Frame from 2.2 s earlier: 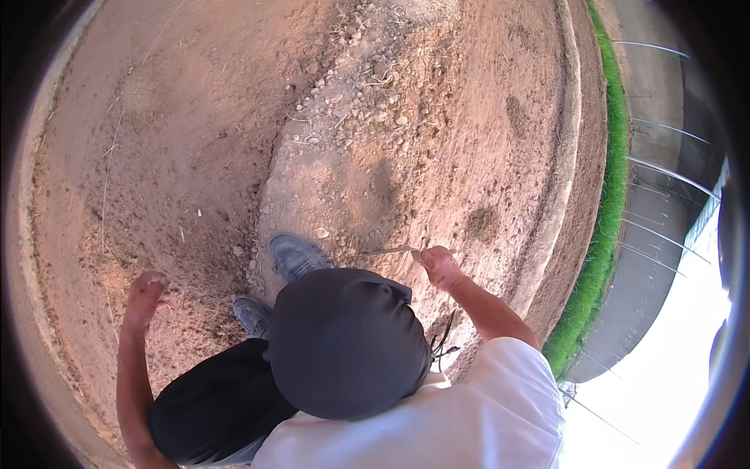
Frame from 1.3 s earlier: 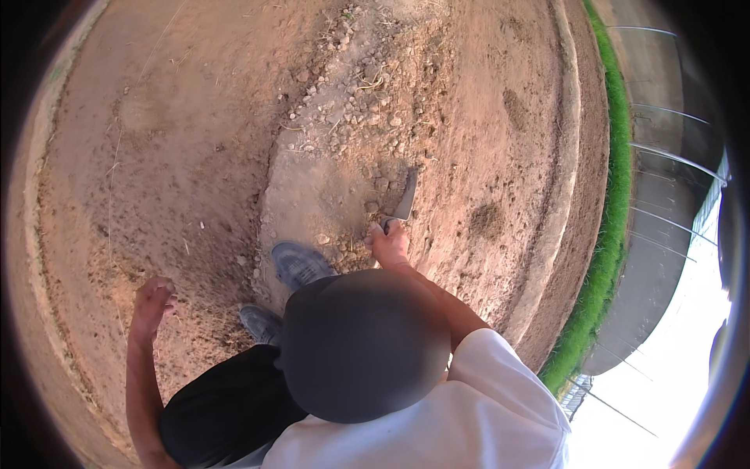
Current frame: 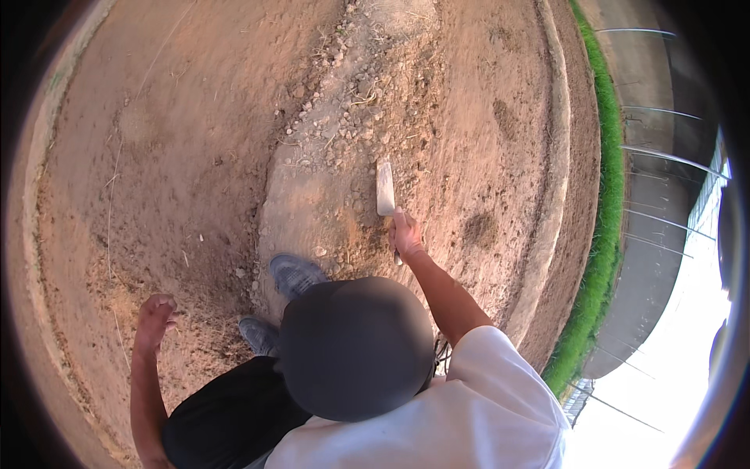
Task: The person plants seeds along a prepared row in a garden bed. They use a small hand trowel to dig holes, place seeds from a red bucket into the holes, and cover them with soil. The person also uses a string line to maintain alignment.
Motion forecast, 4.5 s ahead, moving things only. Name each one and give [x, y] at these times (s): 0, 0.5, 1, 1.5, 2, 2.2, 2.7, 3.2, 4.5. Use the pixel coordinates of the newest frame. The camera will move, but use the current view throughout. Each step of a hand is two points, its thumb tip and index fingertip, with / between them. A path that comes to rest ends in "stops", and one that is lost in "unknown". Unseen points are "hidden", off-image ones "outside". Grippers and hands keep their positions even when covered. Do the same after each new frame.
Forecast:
small metal hand trowel: [387, 200] [367, 230] [381, 219] [427, 196] [398, 164] [364, 162] [213, 181] [167, 187] [191, 110]
left hand: [172, 299]/[174, 300] [166, 300]/[169, 300] [169, 296]/[171, 296] [169, 296]/[171, 295] [172, 296]/[174, 297] [175, 279]/[178, 279] [185, 188]/[161, 155] [130, 202]/[129, 199] [135, 223]/[141, 225]
right hand: [400, 208]/[395, 224] [375, 248]/[387, 248] [391, 226]/[384, 241] [433, 205]/[424, 218] [406, 169]/[399, 186] [377, 168]/[379, 193] [235, 167]/[257, 188] [171, 190]/[207, 177] [209, 108]/[226, 120]

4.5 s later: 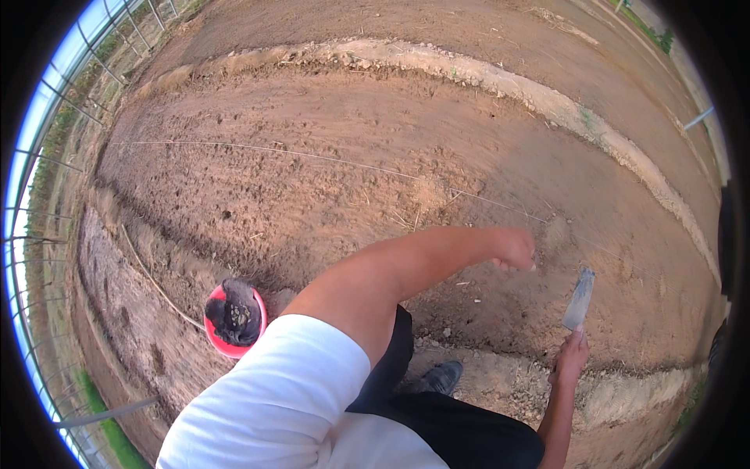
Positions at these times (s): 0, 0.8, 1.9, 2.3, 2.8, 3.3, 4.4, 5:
small metal hand trowel: [575, 312] [535, 324] [539, 271] [544, 200] [432, 174] [457, 199] [353, 210] outside
red basin with dark cloth and seeds: [236, 320] [236, 320] [236, 320] [236, 320] [236, 320] [239, 316] [135, 405] [81, 294]
left hand: [525, 268]/[518, 267] [399, 283]/[405, 274] [390, 287]/[386, 292] [377, 298]/[375, 304] [309, 322]/[312, 327] [256, 340]/[262, 338] [180, 453]/[184, 442] [177, 411]/[195, 391]
right hand: [576, 327]/[565, 336] [543, 335]/[538, 347] [549, 283]/[545, 298] [548, 212]/[549, 223] [451, 184]/[460, 195] [470, 206]/[481, 214] [374, 257]/[423, 283] [259, 456]/outside

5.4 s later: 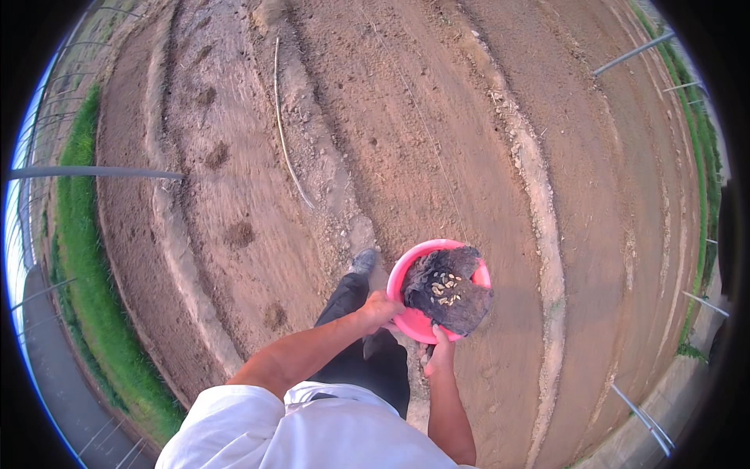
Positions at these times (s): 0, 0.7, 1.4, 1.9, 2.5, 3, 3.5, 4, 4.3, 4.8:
small metal hand trowel: [429, 349] [472, 328] [463, 253] [424, 144] [325, 102] [359, 98] [390, 95] [393, 103] [366, 98] [288, 95]
red basin with dark cloth and seeds: [439, 291] [484, 263] [458, 192] [421, 98] [323, 57] [310, 68] stops
long bamboo stick: [280, 129] [280, 129] [280, 129] [280, 129] [280, 129] [280, 129] [280, 129] [280, 129] [266, 93] [255, 65]
left hand: [403, 308]/[405, 303] [248, 306]/[248, 309] [203, 286]/[207, 285] [160, 194]/[163, 198] [297, 73]/[300, 79] [290, 88]/[291, 87] [289, 74]/[289, 75] [274, 115]/[269, 122] [270, 119]/[266, 123] [250, 92]/[247, 98]
right hand: [433, 327]/[432, 329] [481, 306]/[481, 309] [465, 234]/[465, 238] [426, 131]/[430, 136] [329, 92]/[330, 96] [353, 104]/[356, 113] [391, 103]/[392, 108] [393, 114]/[395, 116] [362, 110]/[366, 109] [290, 111]/[296, 103]

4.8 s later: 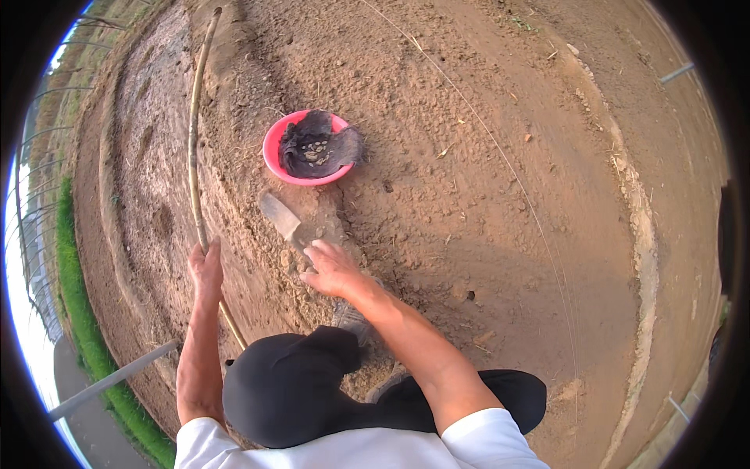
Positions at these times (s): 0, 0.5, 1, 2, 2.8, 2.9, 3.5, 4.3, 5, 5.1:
long bamboo stick: [195, 193] [179, 90] [460, 126] [470, 223] [480, 226] [482, 225] [531, 222] [524, 218] [546, 232] [556, 235]
left hand: [213, 239]/[212, 253] outside [513, 1]/[501, 25] [494, 236]/[490, 240] [507, 244]/[502, 245] [508, 242]/[502, 244] [313, 233]/[304, 215] [314, 276]/[312, 265] [335, 270]/[334, 258] [344, 270]/[343, 258]
right hand: [304, 276]/[311, 247] [365, 223]/[374, 201] [489, 247]/[502, 225] [506, 330]/[508, 325] [514, 333]/[516, 330] [514, 330]/[516, 328] [557, 283]/[559, 285] [549, 267]/[549, 271] [573, 269]/[573, 273] [582, 266]/[582, 272]

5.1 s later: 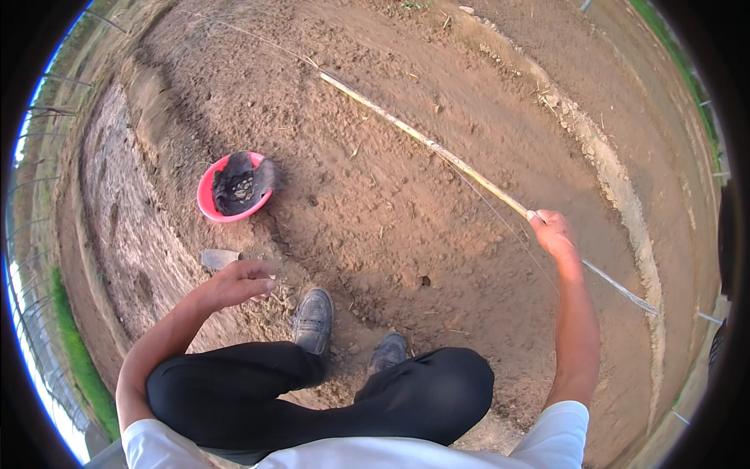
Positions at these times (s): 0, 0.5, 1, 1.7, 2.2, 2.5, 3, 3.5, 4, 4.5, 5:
long bamboo stick: [498, 193] [431, 207] [374, 185] [416, 161] [405, 134] [402, 134] [401, 136] [407, 133] [412, 86] [248, 166] [147, 191]
left hand: [271, 285]/[275, 275] [304, 260]/[304, 254] [380, 174]/[382, 182] [287, 226]/[285, 219] [270, 304]/[274, 298] [267, 296]/[272, 292] [265, 290]/[272, 288] [267, 291]/[275, 285] [284, 282]/[292, 277] [297, 215]/[314, 220] [184, 199]/[187, 206]
right hand: [531, 214]/[536, 221] [484, 240]/[486, 245] [436, 247]/[439, 233] [474, 220]/[480, 221] [465, 190]/[472, 190] [460, 187]/[467, 187] [459, 185]/[466, 186] [468, 175]/[474, 172] [490, 109]/[490, 111] [362, 209]/[360, 195] [382, 232]/[382, 210]

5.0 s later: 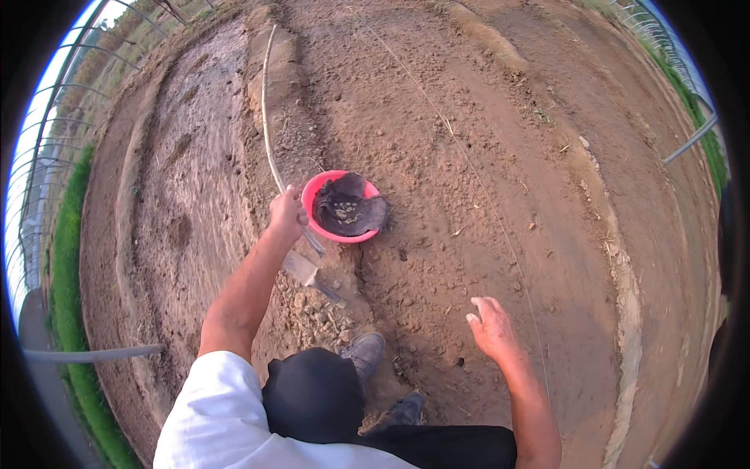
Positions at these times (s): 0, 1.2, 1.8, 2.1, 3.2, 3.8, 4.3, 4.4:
small metal hand trowel: [308, 276] [308, 276] [308, 276] [312, 272] [491, 334] [545, 316] [544, 344] [544, 347]
long bamboo stick: [272, 162] [254, 142] [255, 128] stops
left hand: [294, 187]/[294, 195] [278, 194]/[278, 196] [313, 216]/[319, 234] [325, 276]/[317, 284] [479, 341]/[471, 328] [413, 268]/[409, 272] [373, 281]/[367, 271] [367, 272]/[360, 263]
right hand: [472, 317]/[477, 299] [523, 399]/[528, 395] [526, 400]/[528, 395] [524, 401]/[528, 396] [460, 355]/[458, 344] [538, 328]/[535, 323] [537, 354]/[536, 356] [534, 361]/[532, 364]

